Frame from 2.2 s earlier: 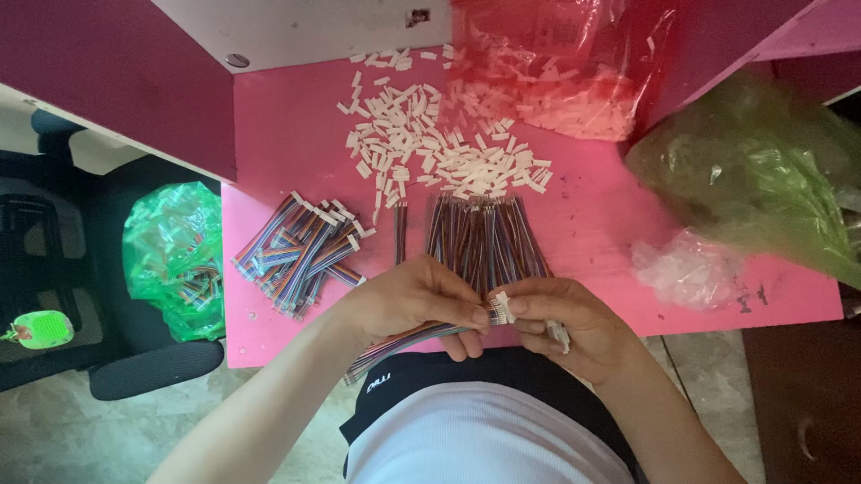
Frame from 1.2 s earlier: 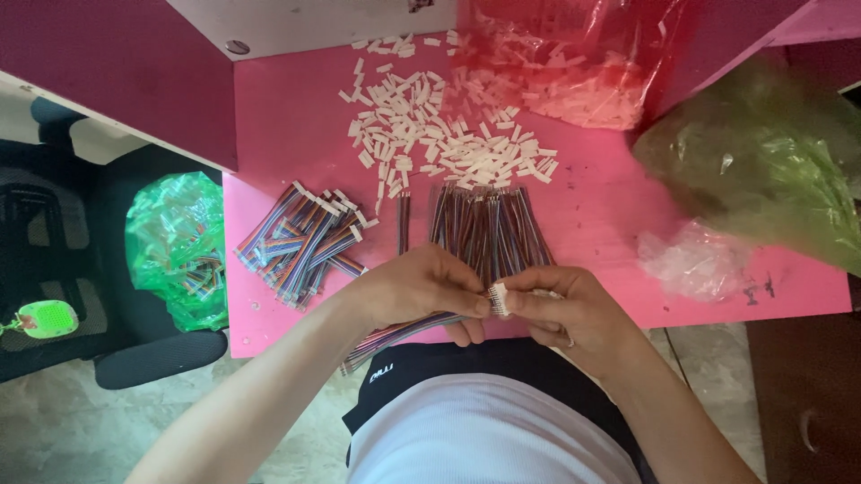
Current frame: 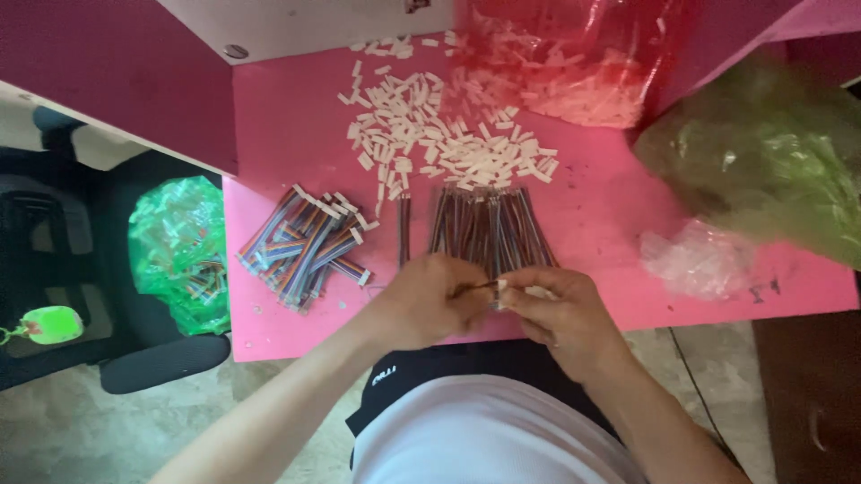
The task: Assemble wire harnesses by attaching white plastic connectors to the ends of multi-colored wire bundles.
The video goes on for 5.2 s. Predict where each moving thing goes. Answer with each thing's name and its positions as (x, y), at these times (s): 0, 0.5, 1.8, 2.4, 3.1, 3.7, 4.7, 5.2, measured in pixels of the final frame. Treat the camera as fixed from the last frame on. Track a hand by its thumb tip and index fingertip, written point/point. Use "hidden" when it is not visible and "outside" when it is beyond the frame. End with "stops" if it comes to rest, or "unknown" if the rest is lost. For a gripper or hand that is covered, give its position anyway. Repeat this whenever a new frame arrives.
multi-colored ribbon wire bundle: hidden hidden (532, 235) (529, 221) (510, 198) (470, 253) (469, 325) (454, 309)
handful of white plastic connectors: hidden hidden hidden (559, 305) hidden hidden (556, 291) (548, 290)
left hand: (487, 298)/(474, 308) (490, 305)/(472, 321) (366, 228)/(354, 208) (515, 240)/(524, 250) (507, 271)/(526, 273) (448, 188)/(473, 193) (506, 278)/(516, 283) (492, 262)/(503, 272)
right hand: (508, 295)/(503, 287) (502, 293)/(495, 291) (536, 262)/(550, 255) (546, 266)/(539, 285) (516, 277)/(508, 292) (496, 321)/(510, 342) (530, 236)/(501, 256) (542, 229)/(499, 240)

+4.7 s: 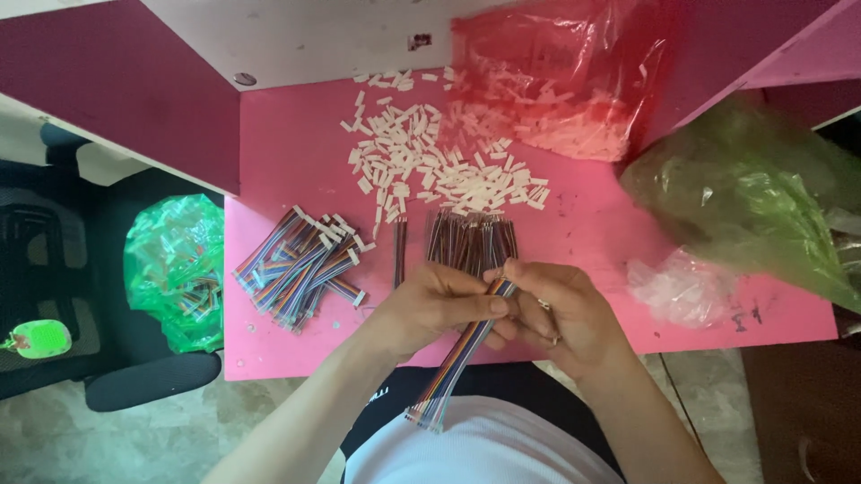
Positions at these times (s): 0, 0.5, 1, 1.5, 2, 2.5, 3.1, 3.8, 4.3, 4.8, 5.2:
multi-colored ribbon wire bundle: (463, 348) (448, 332) (441, 361) (422, 351) (418, 347) (415, 343) (415, 342) (437, 332) (451, 308) hidden hidden
white plastic connector: hidden hidden (488, 310) (497, 324) (498, 326) (498, 322) (499, 325) (492, 316) (489, 300) hidden hidden
handful of white plastic connectors: (546, 316) (538, 316) (531, 344) (547, 352) (550, 351) (552, 349) (542, 335) (531, 319) hidden hidden hidden
left hand: (498, 303)/(508, 308) (485, 287)/(496, 296) (488, 332)/(501, 336) (477, 339)/(481, 346) (478, 338)/(478, 347) (480, 331)/(481, 342) (480, 334)/(481, 344) (478, 331)/(465, 350) (480, 313)/(471, 321) (365, 247)/(354, 221) (477, 326)/(474, 321)
right hand: (522, 263)/(494, 281) (533, 256)/(492, 266) (507, 302)/(494, 295) (510, 317)/(496, 315) (513, 322)/(496, 315) (515, 320)/(495, 311) (512, 323)/(498, 315) (494, 322)/(490, 316) (502, 303)/(494, 297) (503, 326)/(519, 316) (500, 316)/(510, 314)

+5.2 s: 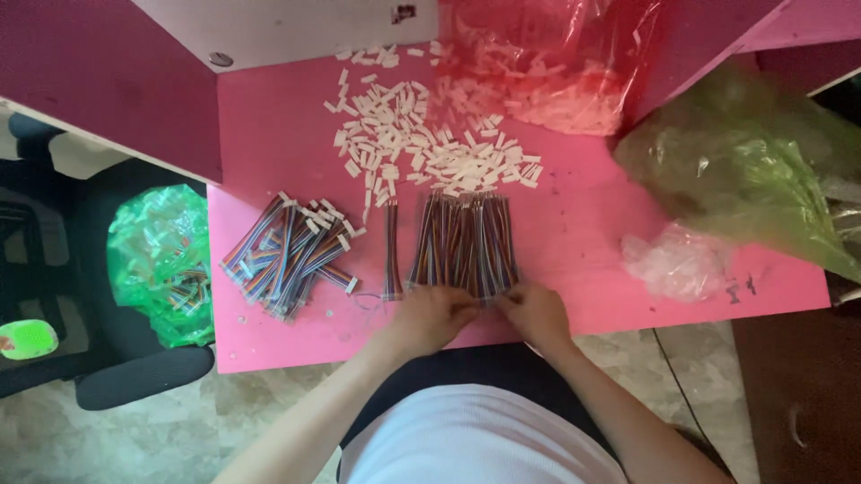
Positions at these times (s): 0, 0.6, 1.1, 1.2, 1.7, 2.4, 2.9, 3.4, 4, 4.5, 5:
multi-colored ribbon wire bundle: (503, 250) (486, 230) (473, 230) (481, 224) (485, 224) (458, 310) (460, 323) (448, 309) (444, 337) (416, 335) (413, 337)
white plastic connector: hidden hidden hidden hidden hidden hidden hidden hidden (485, 287) (494, 310) (495, 310)
handful of white plastic connectors: hidden hidden hidden hidden hidden hidden hidden (541, 300) (528, 325) (548, 334) (547, 333)
left hand: (474, 308)/(471, 304) (502, 277)/(514, 277) (495, 267)/(508, 271) (499, 277)/(509, 280) (492, 277)/(510, 262) (483, 255)/(493, 258) (501, 282)/(507, 287) (484, 268)/(496, 277) (484, 305)/(498, 308) (471, 319)/(475, 331) (472, 322)/(474, 335)
right hand: (498, 298)/(508, 296) (507, 296)/(498, 308) (496, 304)/(490, 319) (499, 302)/(492, 314) (501, 299)/(493, 312) (528, 278)/(505, 291) (519, 251)/(508, 277) (542, 235)/(502, 254) (503, 285)/(489, 285) (511, 303)/(493, 305) (511, 308)/(494, 301)

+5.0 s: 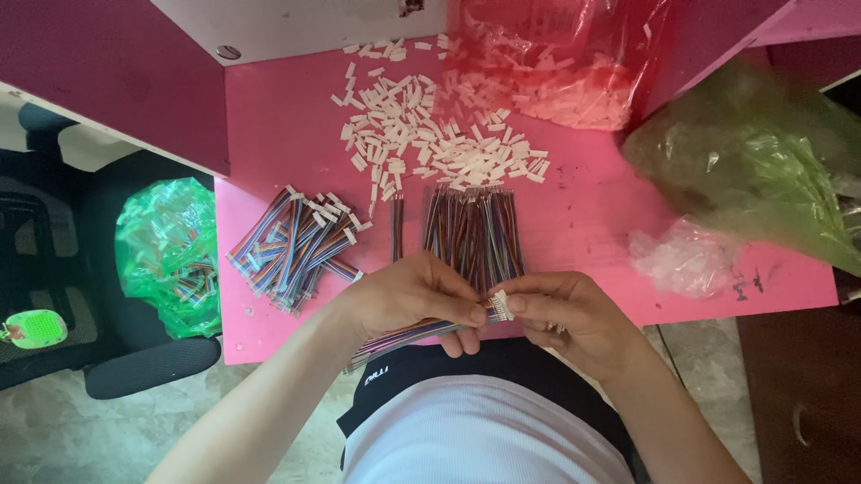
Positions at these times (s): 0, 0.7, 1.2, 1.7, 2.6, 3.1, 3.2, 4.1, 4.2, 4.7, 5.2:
multi-colored ribbon wire bundle: (420, 331) (418, 329) (414, 328) (419, 334) (452, 292) (426, 287) (427, 286) hidden hidden hidden hidden
multi-colored ribbon wire bundle: hidden hidden hidden hidden hidden hidden hidden hidden (508, 245) (528, 233) (486, 246)
white plastic connector: (502, 305) (499, 305) (497, 302) (490, 292) (495, 286) (500, 285) (501, 282) hidden hidden hidden hidden
handful of white plastic connectors: (554, 328) (550, 311) (547, 298) (537, 301) hidden hidden hidden hidden hidden hidden (550, 309)
left hand: (480, 317)/(481, 329) (481, 313)/(480, 324) (481, 313)/(481, 327) (486, 311)/(481, 323) (478, 297)/(464, 307) (476, 306)/(468, 287) (474, 304)/(468, 289) (357, 240)/(355, 221) (390, 255)/(390, 238) (513, 287)/(523, 291) (493, 261)/(511, 261)
right hand: (519, 303)/(501, 296) (513, 303)/(499, 297) (506, 304)/(498, 296) (498, 296)/(494, 292) (501, 288)/(496, 285) (511, 282)/(505, 279) (509, 279)/(503, 276) (488, 301)/(514, 283) (497, 300)/(519, 280) (529, 294)/(528, 303) (512, 311)/(517, 319)

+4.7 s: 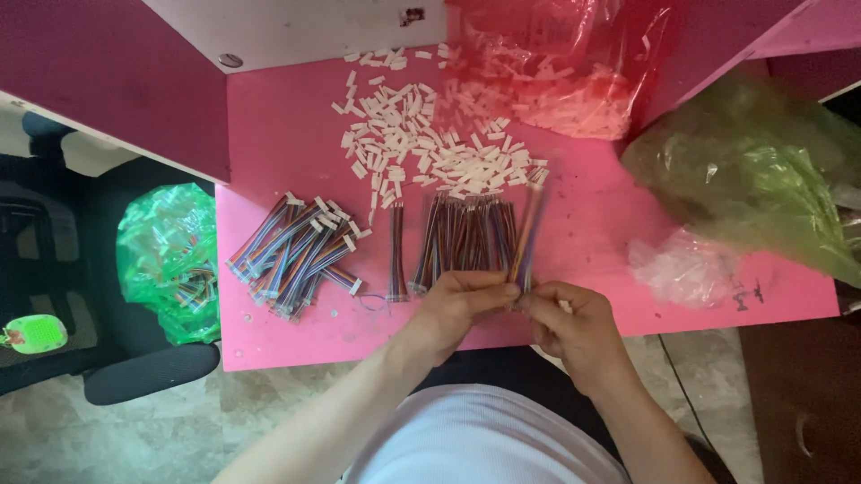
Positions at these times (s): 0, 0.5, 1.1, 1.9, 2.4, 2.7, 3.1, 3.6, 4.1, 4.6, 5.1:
multi-colored ribbon wire bundle: (527, 239) (486, 252) (471, 311) (453, 309) (445, 342) (438, 343) (427, 340) (422, 332) (420, 331) stops
white plastic connector: hidden hidden hidden hidden (500, 288) (498, 304) (500, 310) (507, 311) (505, 308) stops
handful of white plastic connectors: hidden (549, 316) (552, 293) (555, 260) (538, 319) (541, 332) (549, 340) (557, 337) stops
left hand: (513, 294)/(523, 298) (492, 268)/(510, 267) (506, 272)/(516, 278) (495, 258)/(506, 269) (491, 311)/(500, 317) (485, 313)/(495, 319) (485, 323)/(490, 332) (482, 319)/(485, 328) (487, 316)/(484, 328) stops
right hand: (528, 301)/(527, 309) (511, 317)/(516, 325) (545, 235)/(528, 277) (518, 238)/(498, 249) (514, 284)/(499, 276) (515, 310)/(500, 299) (520, 311)/(499, 307) (522, 307)/(497, 301) (519, 304)/(499, 300) (517, 309)/(499, 302) (512, 312)/(498, 303)

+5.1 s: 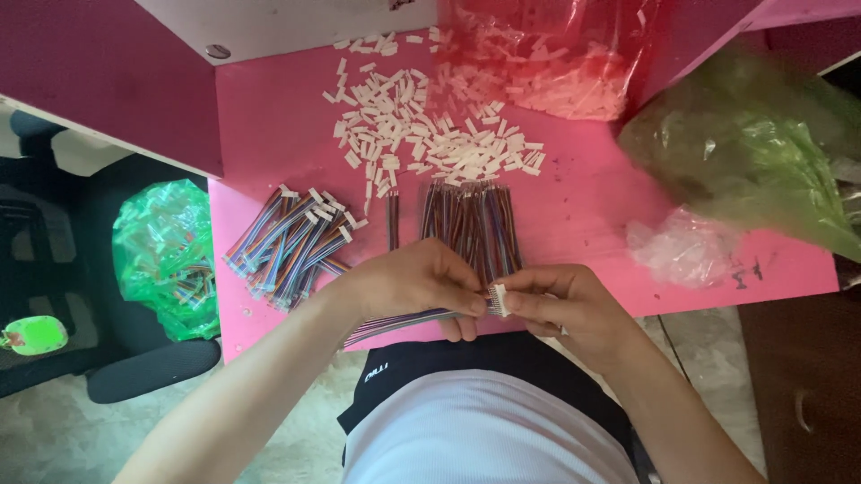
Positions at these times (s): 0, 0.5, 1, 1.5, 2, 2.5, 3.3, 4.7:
multi-colored ribbon wire bundle: (417, 317) (423, 324) (454, 291) (453, 282) hidden hidden hidden hidden
multi-colored ribbon wire bundle: hidden hidden hidden hidden hidden (510, 237) (479, 235) (457, 303)
white plastic connector: (500, 298) (497, 285) (497, 286) (485, 277) hidden hidden hidden hidden
handful of white plastic connectors: (561, 328) (552, 308) (544, 289) hidden hidden hidden hidden hidden
left hand: (484, 306)/(479, 319) (487, 307)/(479, 315) (484, 299)/(475, 314) (469, 291)/(465, 289) (361, 221)/(348, 201) (490, 275)/(499, 272) (479, 239)/(493, 238) (494, 266)/(500, 272)
right hand: (514, 301)/(499, 292) (500, 296)/(492, 291) (501, 293)/(496, 284) (496, 277)/(488, 275) (488, 297)/(511, 291) (537, 274)/(532, 286) (494, 298)/(480, 308) (521, 228)/(516, 268)

